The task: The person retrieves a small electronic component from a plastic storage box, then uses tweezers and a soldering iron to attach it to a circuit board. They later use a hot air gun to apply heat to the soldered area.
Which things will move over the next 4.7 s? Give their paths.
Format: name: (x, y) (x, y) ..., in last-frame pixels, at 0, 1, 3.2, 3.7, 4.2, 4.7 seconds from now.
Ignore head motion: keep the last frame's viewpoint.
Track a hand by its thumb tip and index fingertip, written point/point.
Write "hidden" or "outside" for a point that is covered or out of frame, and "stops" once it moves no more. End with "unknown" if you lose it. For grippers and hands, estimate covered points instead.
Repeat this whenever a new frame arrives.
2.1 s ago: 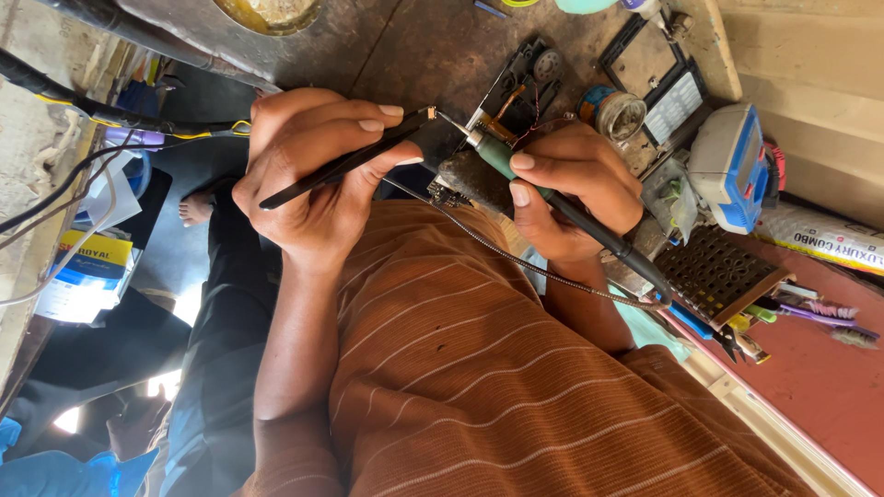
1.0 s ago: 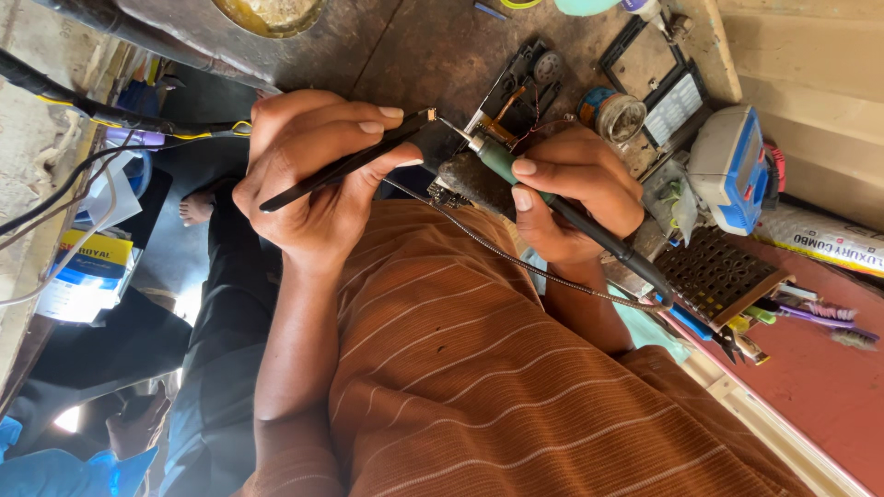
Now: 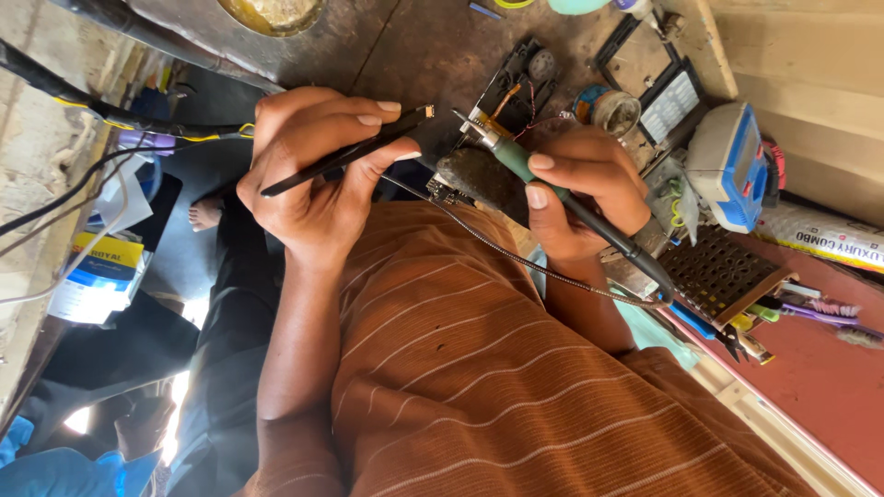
black tweezers: (343, 155) (237, 255) outside outside (554, 227) hidden
green-handled soldering iron: (566, 197) outside hidden hidden hidden hidden
left hand: (420, 139)/(367, 122) (302, 236)/(236, 248) outside outside (21, 318)/outside unknown
right hand: (529, 183)/(548, 161) (716, 313)/(711, 219) unknown

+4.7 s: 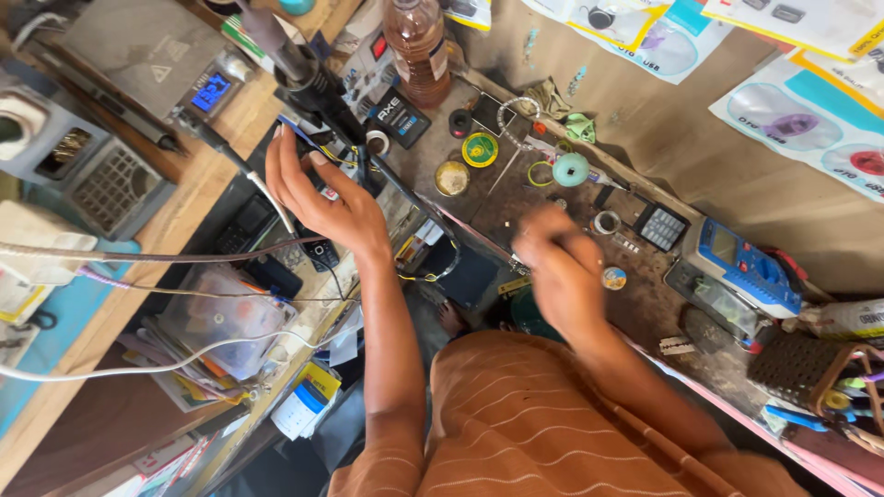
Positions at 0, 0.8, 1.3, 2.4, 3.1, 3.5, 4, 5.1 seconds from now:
black tweezers: hidden hidden hidden hidden (646, 319) (619, 316) (555, 234) (572, 225)
hot air gun: (300, 75) (290, 44) (286, 56) (453, 321) (482, 305) (513, 294) (508, 293) (503, 295)
left hand: (316, 158)/(286, 136) (319, 104)/(283, 68) (302, 112)/(278, 77) (458, 348)/(454, 313) (490, 315)/(479, 306) (519, 315)/(507, 301) stops
right hand: (528, 246)/(530, 243) (344, 110)/(349, 71) (335, 129)/(350, 94) (467, 366)/(455, 352) (630, 316)/(624, 301) (598, 312)/(596, 297) (539, 233)/(537, 226) (547, 219)/(547, 209)

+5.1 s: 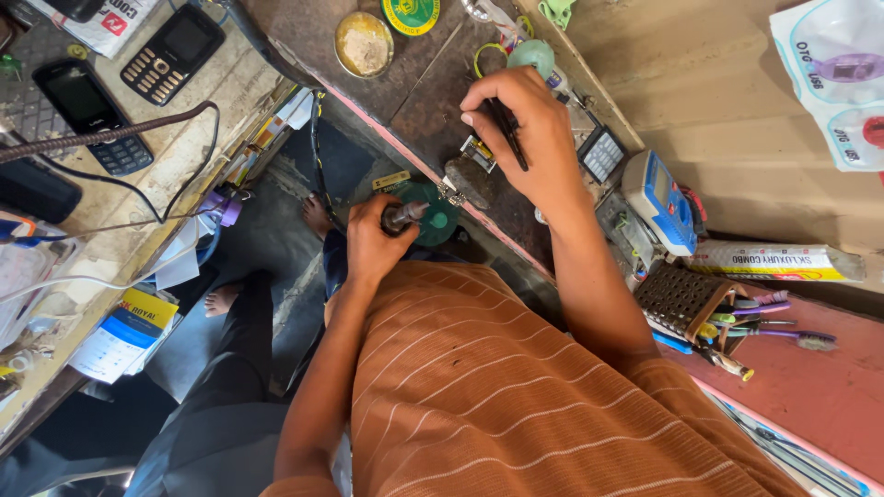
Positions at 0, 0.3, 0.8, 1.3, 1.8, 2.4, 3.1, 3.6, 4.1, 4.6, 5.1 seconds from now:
black tweezers: (503, 127) (525, 103) (533, 241) (515, 250) (507, 243) (501, 252) (486, 255) (479, 256) (467, 251) stops
hot air gun: (399, 217) (396, 217) (405, 221) (403, 224) (402, 229) (403, 231) (410, 229) stops
right hand: (466, 112)/(471, 98) (493, 116)/(487, 96) (508, 238)/(522, 223) (492, 243)/(501, 236) (491, 245)/(495, 231) (487, 252)/(505, 241) (470, 256)/(475, 243) (471, 256)/(469, 243) (463, 241)/(466, 234) stops

